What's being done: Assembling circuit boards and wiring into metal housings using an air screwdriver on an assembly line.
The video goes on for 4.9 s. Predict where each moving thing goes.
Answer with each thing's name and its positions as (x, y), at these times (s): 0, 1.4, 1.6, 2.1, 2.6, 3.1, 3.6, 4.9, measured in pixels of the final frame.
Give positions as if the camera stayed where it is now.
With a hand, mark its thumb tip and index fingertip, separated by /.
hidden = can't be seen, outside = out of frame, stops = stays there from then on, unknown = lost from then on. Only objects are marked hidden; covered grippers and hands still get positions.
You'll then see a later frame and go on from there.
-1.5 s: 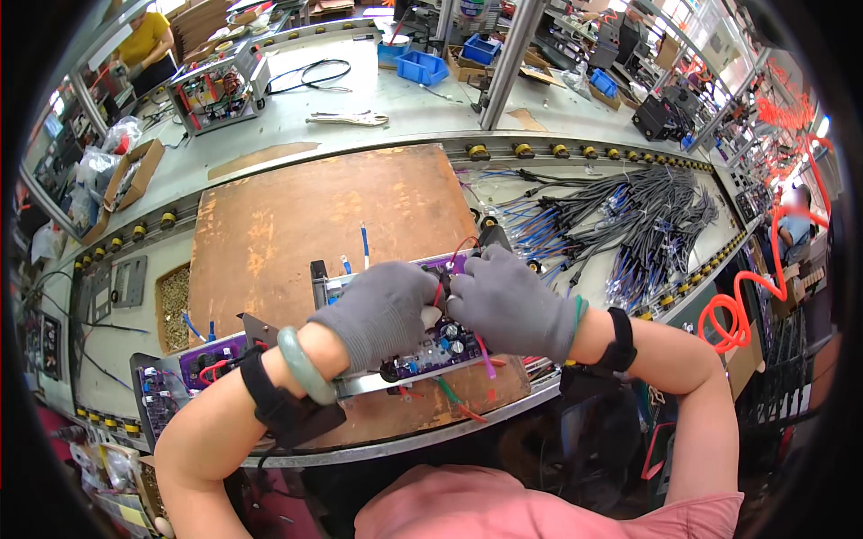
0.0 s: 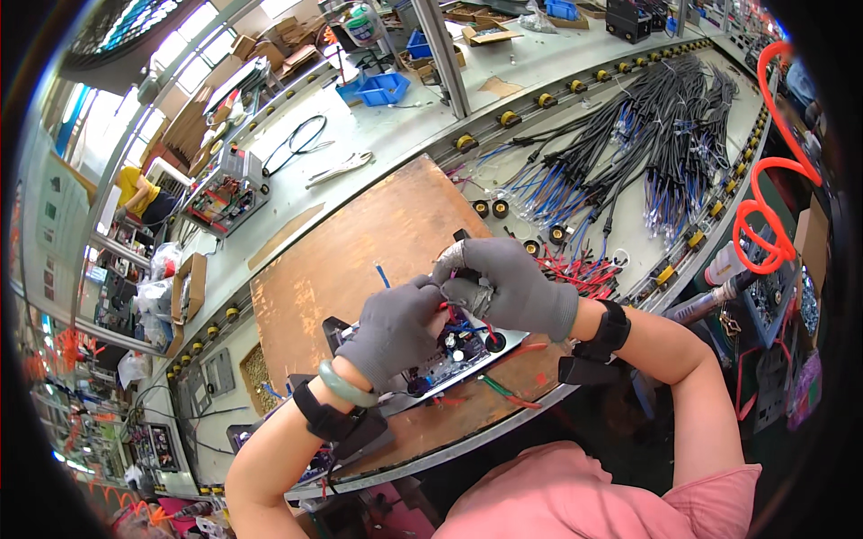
metal housing with purple circuit board: (431, 337) (457, 321) (454, 324) (450, 329) (448, 330) (437, 327) (429, 330) (422, 339)
left hand: (446, 319)/(443, 310) (463, 281)/(454, 283) (465, 281)/(456, 282) (460, 286)/(453, 287) (467, 285)/(460, 282) (458, 278)/(452, 275) (446, 284)/(443, 282) (441, 280)/(434, 282)
right hand: (449, 288)/(446, 278) (490, 262)/(484, 246) (490, 263)/(479, 241) (491, 265)/(480, 243) (490, 265)/(489, 257) (483, 259)/(481, 246) (488, 269)/(486, 252) (471, 261)/(465, 237)

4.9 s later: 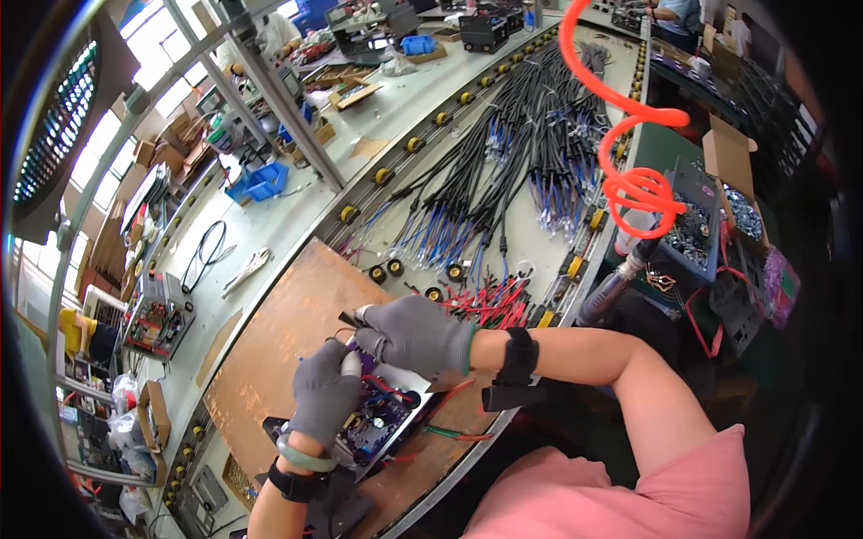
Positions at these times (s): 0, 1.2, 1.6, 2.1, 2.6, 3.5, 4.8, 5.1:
metal housing with purple circuit board: (364, 408) (387, 370) (389, 361) stops
metal housing with purple circuit board: (317, 505) (329, 491) (317, 511) (296, 536) (305, 522) (299, 538) (307, 519) (301, 519)
black power cable with blue leads: hidden hidden (327, 492) (337, 504) (352, 490) outside (341, 505) (342, 510)
left hand: (351, 356)/(348, 359) (264, 532)/(279, 523) outside (333, 525)/(307, 505) (360, 505)/(353, 503) (283, 512)/(274, 493) (311, 483)/(311, 483) (316, 483)/(316, 490)
right hand: (372, 330)/(363, 309) (414, 364)/(401, 362) (353, 476)/(334, 472) (366, 477)/(363, 471) (379, 474)/(378, 471) (289, 500)/(258, 490) (331, 472)/(305, 436) (335, 473)/(304, 443)

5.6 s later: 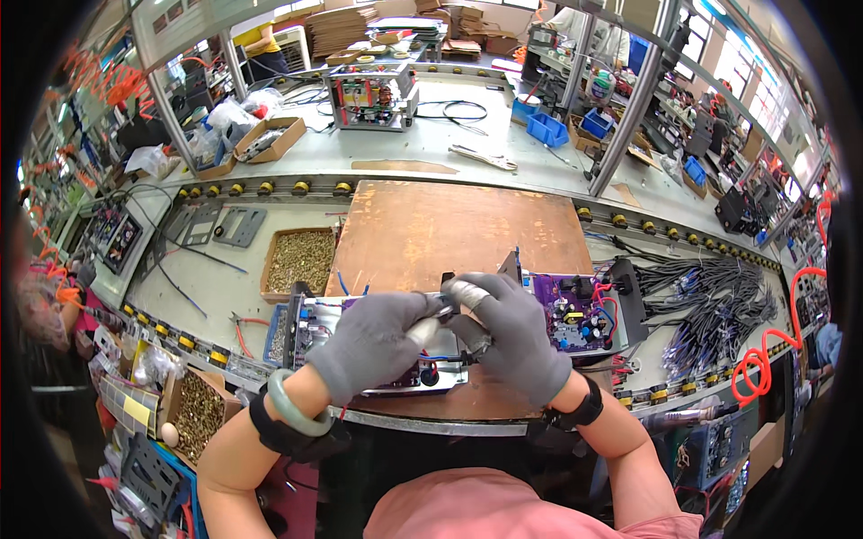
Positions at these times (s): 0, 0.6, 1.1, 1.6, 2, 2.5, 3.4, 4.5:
metal housing with purple circuit board: (573, 311) (573, 311) (573, 311) (555, 315) (479, 314) (475, 314) (514, 315) (484, 314)
metal housing with purple circuit board: (378, 344) (379, 340) (388, 336) (303, 316) stops
black power cable with blue leads: (456, 358) (448, 359) (575, 366) stops
black power cable with blue leads: hidden hidden hidden hidden hidden (624, 349) (560, 333) (579, 339)
brown wooden pallet board: (461, 276) (461, 276) (461, 276) (461, 276) (433, 282) (420, 281) stops
left hand: (431, 323)/(436, 314) (424, 321)/(418, 320) (439, 324)/(435, 318) (493, 377)/(512, 334) (409, 361)/(419, 327) (395, 346)/(417, 323) (532, 333)/(558, 297) (475, 333)/(481, 322)
right hand: (455, 322)/(456, 286) (452, 332)/(467, 289) (452, 333)/(462, 304) (599, 339)/(611, 332) (587, 335)/(582, 328) (635, 338)/(634, 337) (568, 335)/(573, 331) (581, 345)/(597, 314)

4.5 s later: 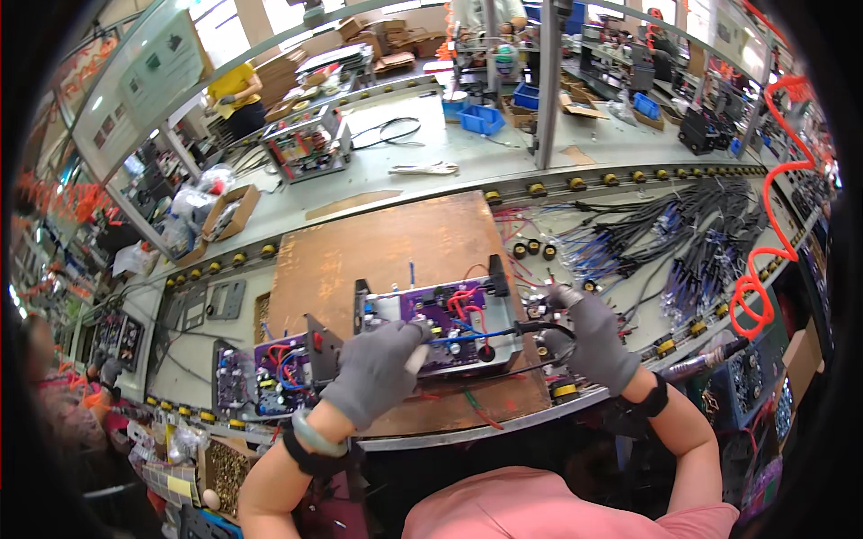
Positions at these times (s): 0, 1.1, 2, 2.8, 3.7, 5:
metal housing with purple circuit board: (434, 327) (443, 326) (442, 322) (439, 320) (450, 317) (452, 318)
black power cable with blue leads: (542, 326) (525, 330) (508, 334) (501, 340) (500, 335) (490, 337)
left hand: (430, 347)/(434, 336) (508, 292)/(514, 289) (473, 310)/(467, 302) (484, 307)/(474, 306) (472, 302)/(469, 298) (480, 316)/(474, 289)
right hand: (548, 331)/(554, 296) (527, 289)/(511, 237) (501, 295)/(507, 279) (504, 296)/(509, 279) (493, 299)/(507, 279) (501, 303)/(506, 275)

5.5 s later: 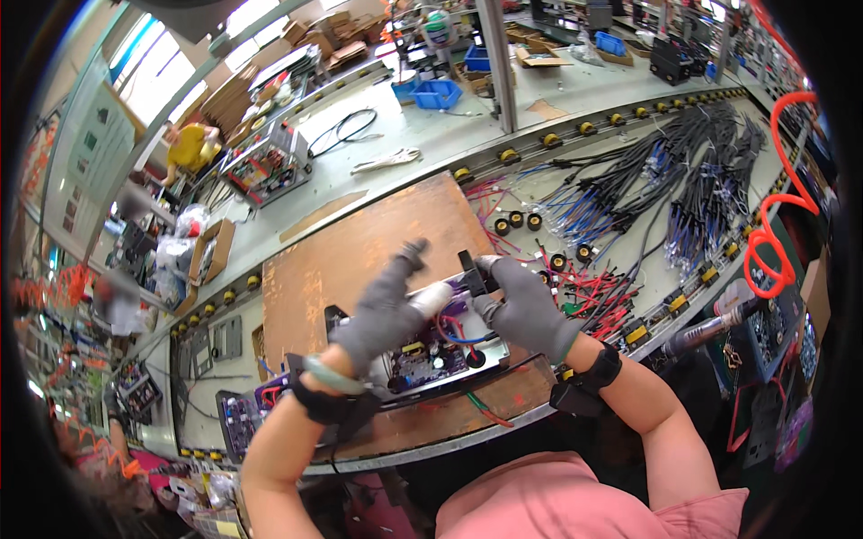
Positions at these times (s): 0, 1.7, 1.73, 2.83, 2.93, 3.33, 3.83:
metal housing with purple circuit board: (421, 337) (480, 249) (487, 246) (432, 289) (432, 289) (408, 288) (418, 208)
metal housing with purple circuit board: (263, 415) (343, 322) (345, 317) (289, 363) (304, 362) stops
black power cable with blue leads: (483, 338) (576, 293) (583, 294) (506, 344) (516, 335) (522, 333) (521, 151)
left hand: (430, 292)/(415, 255) (287, 307)/(287, 295) (286, 310)/(284, 296) (240, 372)/(234, 359) (247, 378)/(241, 364) (257, 394)/(250, 382) (261, 389)/(255, 381)
right hand: (478, 295)/(479, 263) (456, 317)/(461, 294) (459, 333)/(456, 310) (536, 327)/(539, 317) (561, 296)/(572, 288) (458, 342)/(479, 301) (474, 186)/(483, 163)

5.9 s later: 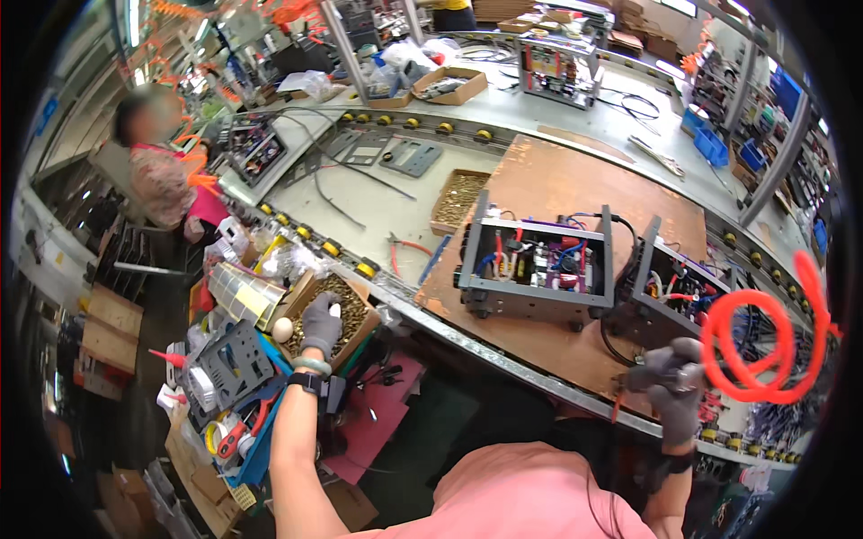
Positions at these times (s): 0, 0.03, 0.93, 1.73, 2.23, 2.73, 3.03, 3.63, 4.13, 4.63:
air screwdriver with orange coiled hose: (681, 375) (667, 368) (692, 325) (758, 347) (757, 309) (756, 315) (756, 324) (739, 270) (713, 229) (664, 188)
small brass screws: (332, 299) (333, 299) (437, 321) (578, 316) (597, 317) (633, 313) (634, 323) hidden hidden hidden
left hand: (334, 307)/(336, 297) (333, 307)/(335, 298) (427, 317)/(442, 315) (568, 307)/(590, 320) (568, 307)/(594, 313) (515, 261)/(504, 229) (510, 256)/(503, 229) (510, 262)/(512, 256) (515, 266)/(502, 244) (510, 266)/(501, 250)
right hand: (646, 393)/(669, 347) (637, 389)/(655, 347) (612, 352)/(627, 320) (685, 377)/(712, 317) (725, 329)/(736, 295) (715, 331)/(732, 295) (712, 334)/(729, 299) (679, 272)/(693, 242) (648, 231)/(665, 210) (613, 181)/(625, 170)

